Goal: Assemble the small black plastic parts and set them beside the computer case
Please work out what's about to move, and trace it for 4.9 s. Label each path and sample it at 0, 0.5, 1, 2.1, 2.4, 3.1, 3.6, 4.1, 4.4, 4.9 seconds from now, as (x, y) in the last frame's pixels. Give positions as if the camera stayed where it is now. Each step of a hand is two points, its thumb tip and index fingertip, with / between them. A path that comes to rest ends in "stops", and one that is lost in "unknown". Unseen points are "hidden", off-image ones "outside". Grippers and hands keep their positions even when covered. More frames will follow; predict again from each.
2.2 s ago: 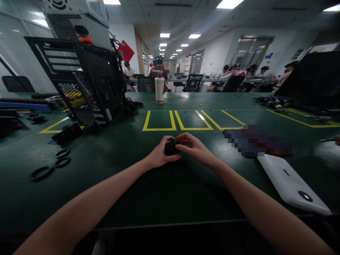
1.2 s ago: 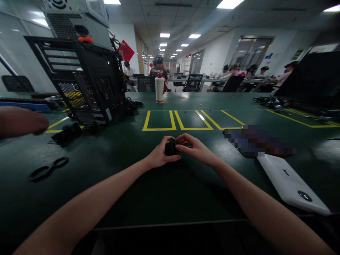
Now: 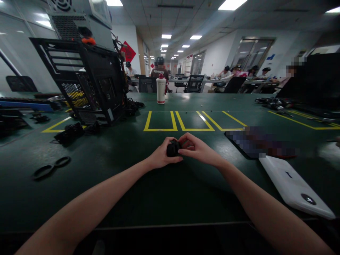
left hand: (181, 160)/(178, 142) (182, 160)/(178, 141) (178, 160)/(176, 143) (170, 147)/(166, 128) (178, 161)/(177, 139) (179, 161)/(180, 141) (179, 160)/(178, 141) (179, 160)/(178, 140) (179, 160)/(178, 141) (177, 161)/(177, 137)

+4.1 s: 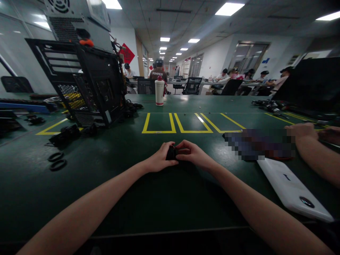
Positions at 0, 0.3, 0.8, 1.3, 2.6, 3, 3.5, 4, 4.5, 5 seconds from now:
left hand: (178, 163)/(177, 143) (178, 163)/(177, 144) (175, 164)/(176, 139) (176, 165)/(176, 140) (176, 165)/(177, 141) (176, 165)/(177, 142) (176, 165)/(177, 141) (176, 166)/(176, 139) (177, 164)/(181, 144) (177, 163)/(182, 148)
right hand: (177, 158)/(177, 150) (177, 150)/(177, 149) (178, 155)/(176, 149) (178, 156)/(177, 149) (177, 150)/(177, 151) (176, 159)/(178, 151) (176, 155)/(178, 152) (177, 158)/(177, 151) (179, 155)/(180, 147) (231, 139)/(243, 136)

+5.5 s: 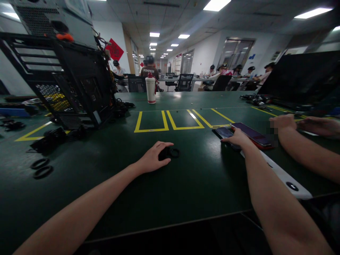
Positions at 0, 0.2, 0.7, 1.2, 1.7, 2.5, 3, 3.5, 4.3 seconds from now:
small black plastic assembly: (167, 153) (167, 153) (166, 154) (165, 157) (133, 175) outside outside outside outside
small black plastic part: (41, 145) (41, 145) (41, 145) (41, 145) (41, 145) (41, 145) (41, 145) (41, 145) (111, 145)
left hand: (169, 160)/(173, 145) (169, 160)/(173, 144) (171, 165)/(171, 149) (171, 165)/(169, 157) (144, 177)/(147, 169) (9, 171)/(0, 168) (10, 168)/(4, 166) (19, 158)/(9, 153) (118, 147)/(114, 140)

